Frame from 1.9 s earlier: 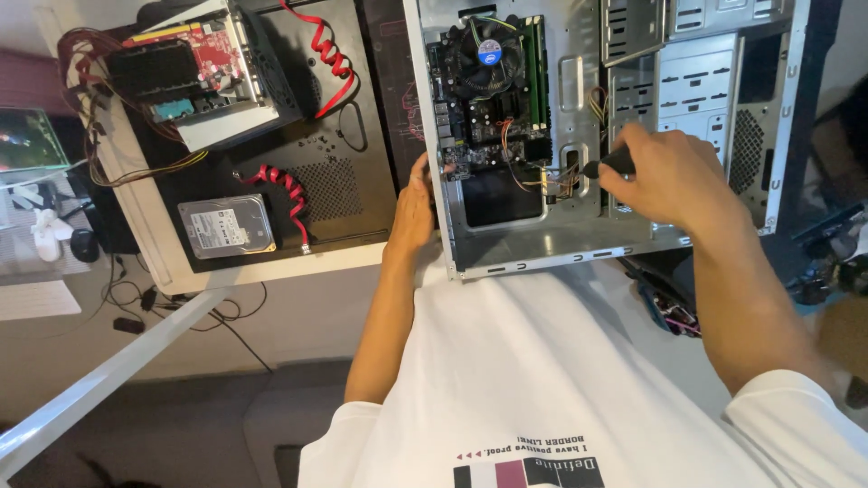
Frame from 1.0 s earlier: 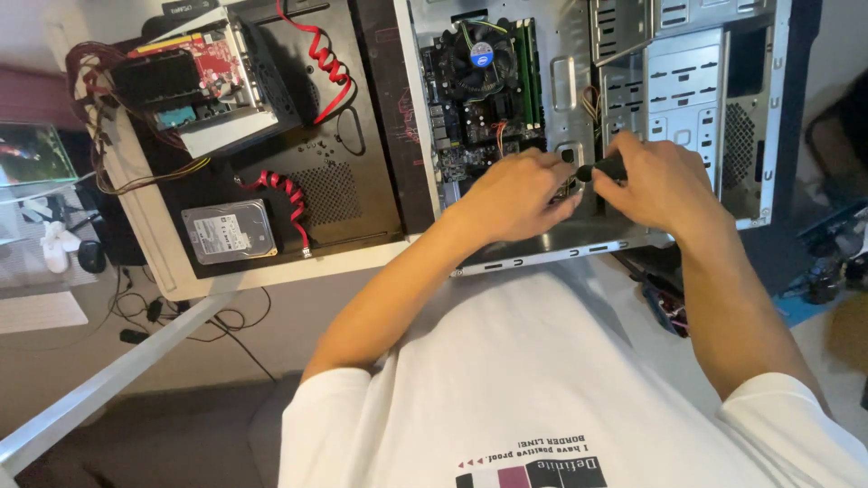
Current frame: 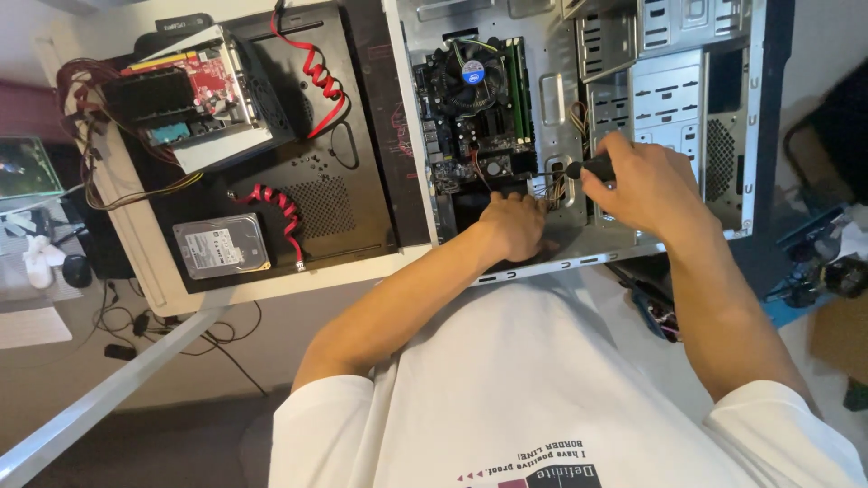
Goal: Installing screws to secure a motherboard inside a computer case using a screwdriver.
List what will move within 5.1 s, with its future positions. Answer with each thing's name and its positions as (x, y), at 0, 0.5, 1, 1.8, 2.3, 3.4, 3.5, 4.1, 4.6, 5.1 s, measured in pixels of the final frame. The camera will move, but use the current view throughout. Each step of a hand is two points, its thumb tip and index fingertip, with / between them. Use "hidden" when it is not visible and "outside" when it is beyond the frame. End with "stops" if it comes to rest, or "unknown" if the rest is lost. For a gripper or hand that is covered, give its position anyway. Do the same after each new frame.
dark green-handled screwdriver: (579, 169) (565, 176) (566, 171) (578, 142) (578, 143) (569, 141) (568, 142) (574, 142) (572, 142) (573, 19)
left hand: (543, 245)/(539, 205) (534, 240)/(541, 204) (545, 240)/(544, 202) (546, 241)/(545, 204) (549, 240)/(545, 204) (548, 241)/(545, 207) (546, 240)/(546, 205) (548, 241)/(546, 211) (550, 241)/(545, 211) (564, 241)/(543, 201)
right hand: (588, 175)/(608, 158) (571, 183)/(595, 165) (572, 182)/(602, 163) (590, 143)/(613, 137) (592, 149)/(612, 132) (578, 148)/(597, 130) (577, 149)/(596, 130) (590, 152)/(605, 128) (586, 154)/(605, 132) (592, 27)/outside

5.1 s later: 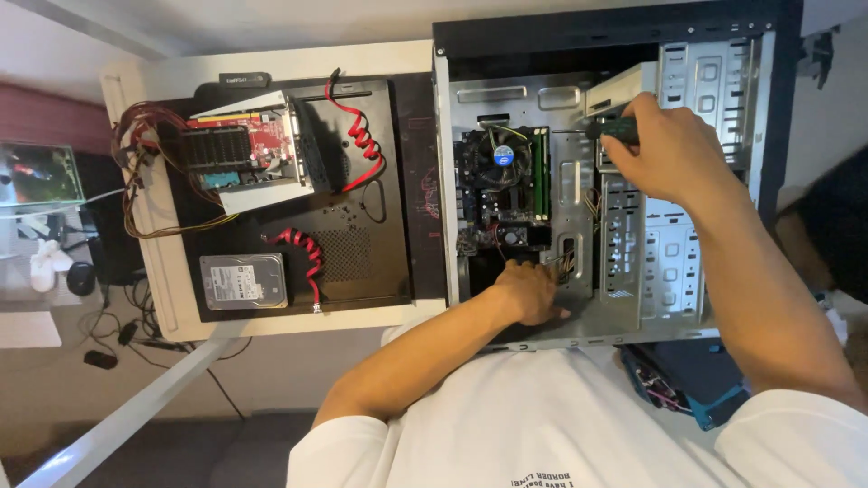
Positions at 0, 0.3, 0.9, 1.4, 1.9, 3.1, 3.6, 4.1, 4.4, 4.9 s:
dark green-handled screwdriver: (598, 130) (592, 122) (593, 123) (591, 123) (592, 123) (582, 117) (544, 93) (490, 108) (487, 108) (478, 107)
right hand: (615, 141)/(636, 120) (609, 132)/(627, 112) (610, 133)/(629, 111) (607, 132)/(626, 112) (608, 132)/(626, 112) (587, 122)/(616, 104) (560, 96)/(582, 70) (493, 112)/(512, 88) (489, 110)/(511, 89) (479, 111)/(499, 89)

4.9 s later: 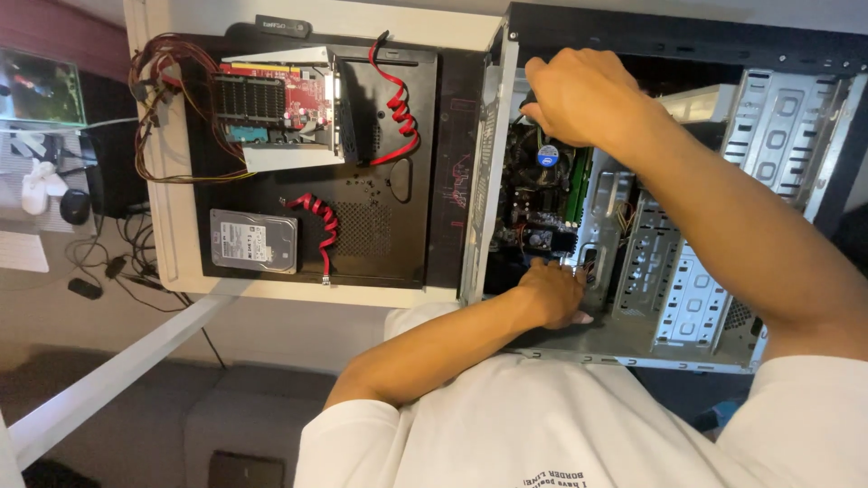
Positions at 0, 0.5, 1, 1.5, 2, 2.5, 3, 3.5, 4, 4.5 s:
dark green-handled screwdriver: (530, 103) (535, 105) (545, 108) (534, 234) (521, 232) (519, 232) (508, 237) (513, 247) (512, 256) (509, 258)
left hand: (585, 318)/(573, 275) (586, 318)/(574, 272) (584, 316)/(569, 279) (585, 323)/(577, 279) (582, 319)/(572, 276) (580, 318)/(572, 278) (582, 316)/(571, 288) (584, 321)/(569, 290) (584, 317)/(570, 292) (586, 312)/(578, 289)
right hand: (531, 108)/(556, 86) (539, 107)/(566, 85) (552, 115)/(575, 87) (545, 249)/(555, 227) (529, 245)/(542, 229) (528, 245)/(544, 231) (519, 247)/(529, 231) (524, 256)/(536, 241) (520, 270)/(530, 250) (515, 271)/(529, 254)

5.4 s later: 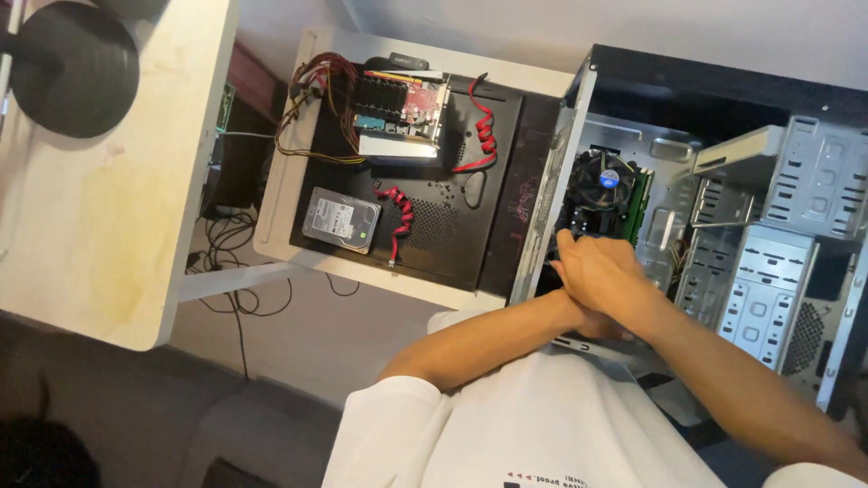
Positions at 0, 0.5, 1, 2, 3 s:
left hand: (553, 255)/(562, 248) (591, 230)/(605, 229) (542, 249)/(556, 240) (561, 235)/(581, 233) (552, 241)/(569, 233)

